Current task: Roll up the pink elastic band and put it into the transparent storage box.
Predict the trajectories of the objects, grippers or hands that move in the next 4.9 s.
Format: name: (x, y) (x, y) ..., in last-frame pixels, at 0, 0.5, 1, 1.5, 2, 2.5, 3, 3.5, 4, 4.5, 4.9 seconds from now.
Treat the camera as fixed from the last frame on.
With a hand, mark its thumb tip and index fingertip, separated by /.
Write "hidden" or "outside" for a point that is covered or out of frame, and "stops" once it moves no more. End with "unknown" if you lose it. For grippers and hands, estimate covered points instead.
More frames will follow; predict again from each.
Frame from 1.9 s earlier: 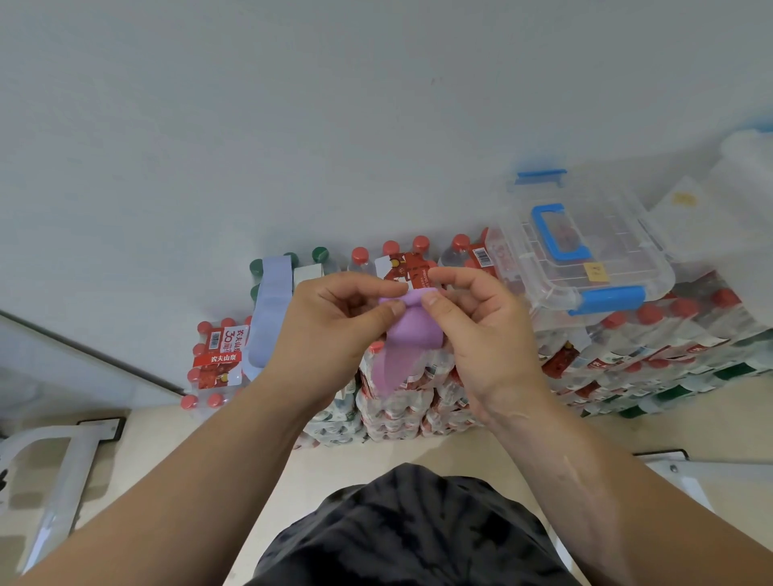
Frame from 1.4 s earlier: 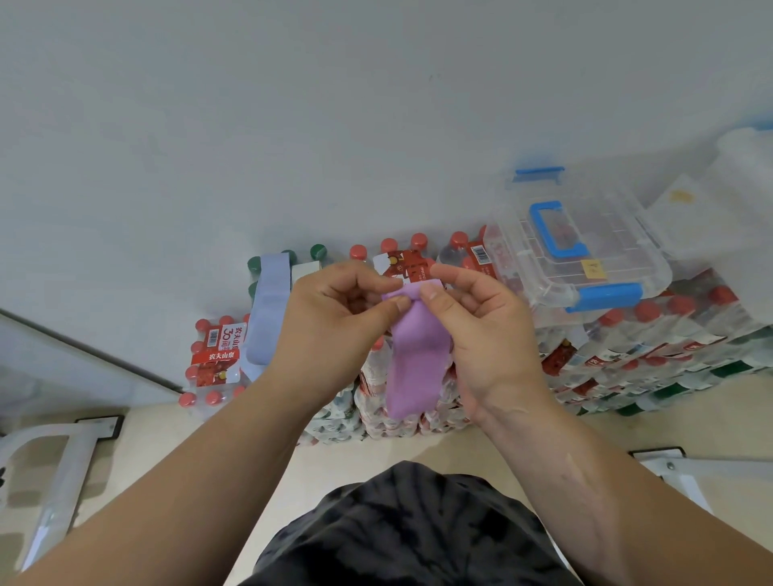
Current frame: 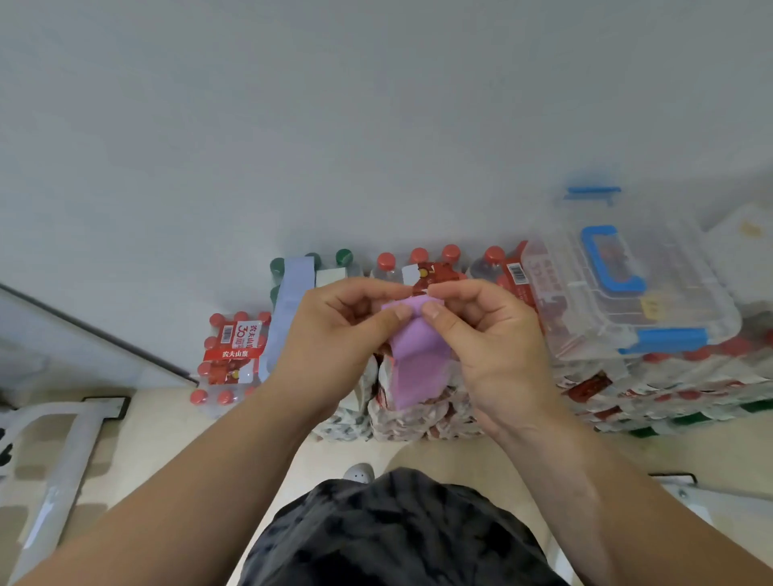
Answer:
pink elastic band: (418, 347) (308, 315) (284, 302) (261, 296) (255, 288) (260, 290) (259, 289) (270, 289) (281, 272) (282, 281) (285, 275)
left hand: (402, 308)/(407, 292) (300, 280)/(298, 262) (275, 262)/(268, 249) (251, 251)/(258, 243) (246, 247)/(237, 235) (255, 262)/(245, 248) (251, 258)/(254, 241) (269, 260)/(266, 250) (276, 252)/(267, 236) (276, 262)/(274, 251) (273, 262)/(280, 242)
right hand: (423, 302)/(427, 289) (326, 279)/(324, 269) (294, 266)/(296, 246) (281, 261)/(274, 249) (269, 277)/(275, 241) (270, 270)/(276, 240) (272, 257)/(259, 239) (281, 241)/(285, 237) (287, 268)/(302, 231) (285, 255)/(298, 235) (291, 250)/(288, 235)

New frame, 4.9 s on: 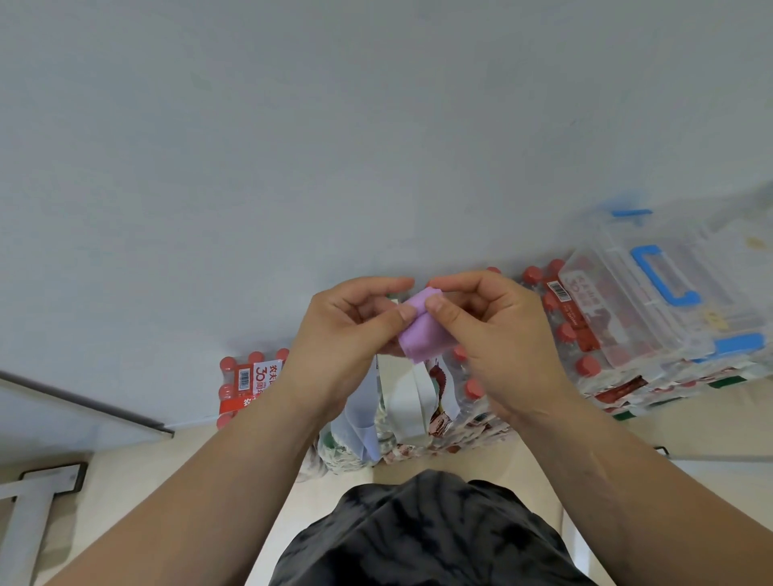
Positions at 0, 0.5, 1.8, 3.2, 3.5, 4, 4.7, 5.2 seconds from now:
pink elastic band: (424, 326) (436, 335) (425, 329) (432, 312) (439, 317) (452, 313) (441, 297) (511, 309)
left hand: (404, 312)/(409, 290) (422, 312)/(432, 295) (408, 299)/(412, 287) (396, 283)/(400, 279) (410, 300)/(411, 293) (422, 314)/(433, 300) (442, 327)/(436, 305) (501, 332)/(482, 269)
right hand: (430, 299)/(432, 284) (441, 294)/(443, 287) (440, 320)/(446, 288) (435, 344)/(456, 342) (446, 320)/(444, 323) (461, 304)/(452, 310) (458, 308)/(462, 304) (536, 316)/(541, 303)

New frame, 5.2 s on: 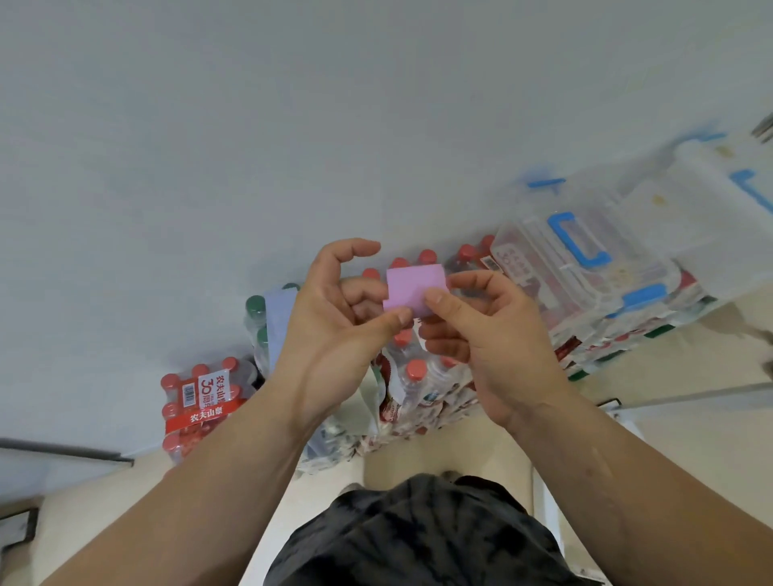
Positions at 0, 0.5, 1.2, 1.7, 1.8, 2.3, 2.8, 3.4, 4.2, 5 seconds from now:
pink elastic band: (414, 289) (576, 293) (670, 289) (633, 269) (629, 264) (616, 258) (607, 260) (612, 249) (581, 247) (488, 245)
transparent storage box with blue latches: (577, 265) (577, 265) (577, 265) (577, 265) (577, 265) (575, 253) (572, 257) (583, 256) (572, 288) (529, 306)
transparent lid with blue handle: (598, 243) (598, 243) (598, 243) (598, 243) (598, 243) (596, 240) (591, 245) (596, 245) (578, 280) (519, 304)
left hand: (408, 313)/(380, 251) (572, 306)/(544, 255) (667, 295)/(651, 290) (630, 280)/(630, 268) (624, 275)/(628, 263) (610, 267)/(620, 256) (605, 266)/(604, 256) (612, 257)/(613, 246) (580, 254)/(585, 243) (489, 249)/(492, 240)
right hand: (432, 293)/(447, 279) (600, 297)/(611, 274) (663, 297)/(671, 289) (645, 272)/(645, 266) (663, 258)/(657, 259) (641, 279)/(641, 304) (635, 296)/(641, 293) (635, 312)/(626, 276) (630, 343)/(614, 313) (511, 244)/(478, 214)

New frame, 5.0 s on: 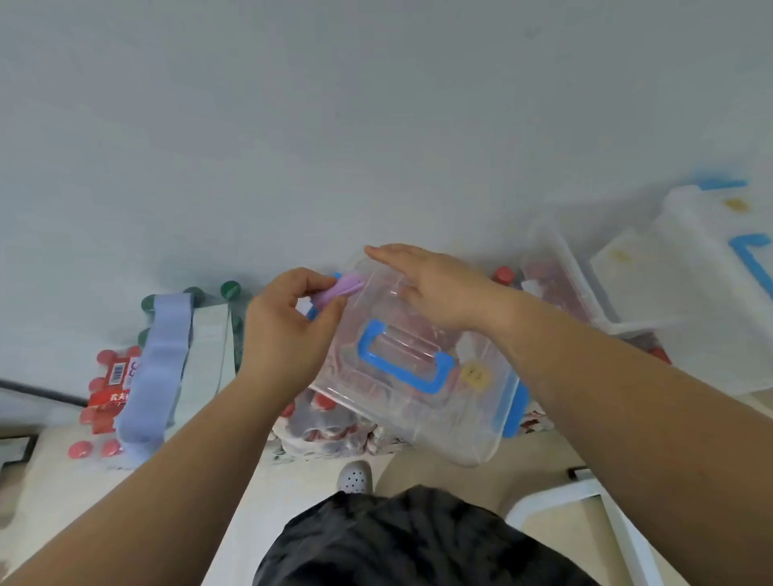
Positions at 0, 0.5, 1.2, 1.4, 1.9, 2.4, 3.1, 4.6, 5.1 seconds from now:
pink elastic band: (338, 290) (274, 290) (309, 287) (303, 285) (332, 290) (323, 319) (296, 325) (461, 335) (452, 320)
transparent storage box with blue latches: (414, 362) (421, 348) (418, 347) (416, 348) (414, 351) (407, 331) stops
transparent lid with blue handle: (413, 355) (425, 344) (426, 344) (425, 345) (418, 345) (419, 337) (413, 320) (543, 343) (550, 342)
left hand: (343, 294)/(339, 285) (291, 296)/(283, 287) (317, 295)/(314, 290) (312, 294)/(308, 285) (347, 292)/(336, 289) (327, 317)/(320, 311) (303, 317)/(293, 322) (443, 324)/(452, 324) (449, 336)/(447, 327)
right hand: (403, 287)/(369, 247) (376, 301)/(377, 297) (320, 337)/(352, 313) (295, 349)/(352, 313) (397, 375)/(415, 364) (388, 336)/(422, 332) (420, 294)/(434, 308) (571, 305)/(570, 331) (570, 298)/(562, 323)

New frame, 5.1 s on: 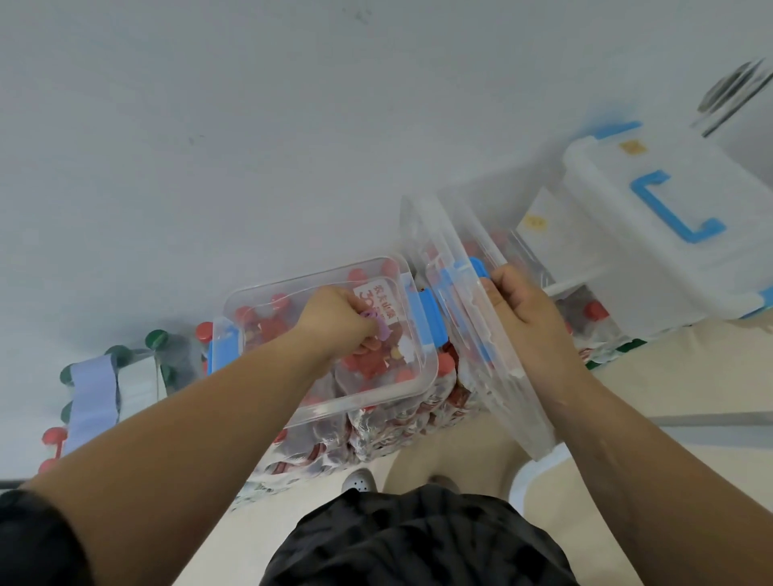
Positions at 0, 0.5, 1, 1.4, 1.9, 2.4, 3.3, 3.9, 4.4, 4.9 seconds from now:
pink elastic band: (378, 323) (391, 317) (392, 305) (394, 311) (390, 307) (390, 307) (390, 307) (390, 307) (425, 324) (463, 341)
transparent storage box with blue latches: (329, 341) (329, 341) (329, 341) (329, 341) (329, 341) (329, 341) (335, 342) (342, 335) (361, 303) (410, 306)
transparent lid with blue handle: (476, 324) (472, 330) (473, 331) (473, 322) (424, 297) (320, 341) (335, 334) (339, 328) (357, 293) (414, 295)
left hand: (382, 338)/(379, 329) (384, 320)/(385, 318) (388, 322)/(390, 309) (383, 325)/(393, 310) (306, 276)/(322, 278) (204, 336)/(201, 327) (259, 357)/(206, 327) (255, 352)/(239, 337) (267, 319)/(265, 283) (314, 260)/(299, 237)
right hand: (475, 279)/(476, 304) (471, 286)/(466, 310) (477, 289)/(468, 311) (472, 281)/(476, 304) (432, 233)/(456, 254) (292, 321)/(311, 309) (387, 295)/(408, 257) (403, 299)/(405, 295) (432, 286)/(437, 275) (468, 334)/(475, 333)

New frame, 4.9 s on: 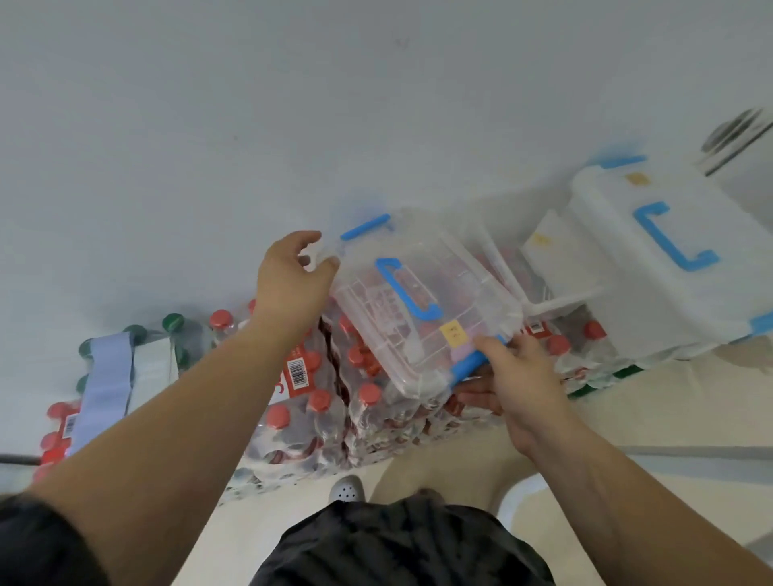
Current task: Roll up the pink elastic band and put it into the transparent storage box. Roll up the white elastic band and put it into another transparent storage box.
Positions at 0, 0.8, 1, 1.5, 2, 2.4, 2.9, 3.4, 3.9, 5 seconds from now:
white elastic band: (153, 370) (153, 370) (153, 370) (153, 370) (153, 370) (140, 411) (89, 425) (152, 439) (264, 525) (297, 561)
left hand: (333, 257)/(321, 236) (341, 315)/(313, 289) (273, 336)/(262, 310) (98, 397)/(97, 376) (117, 398)/(128, 378) (119, 400)/(127, 373) (104, 375)/(117, 384) (154, 393)/(166, 392) (246, 452)/(247, 440) (286, 468)/(302, 472)
right hand: (472, 339)/(478, 339) (413, 339)/(427, 301) (312, 335)/(331, 294) (122, 391)/(152, 356) (156, 359)/(174, 330) (155, 356)/(155, 355) (119, 374)/(112, 375) (191, 392)/(184, 388) (272, 448)/(272, 446) (314, 464)/(308, 474)

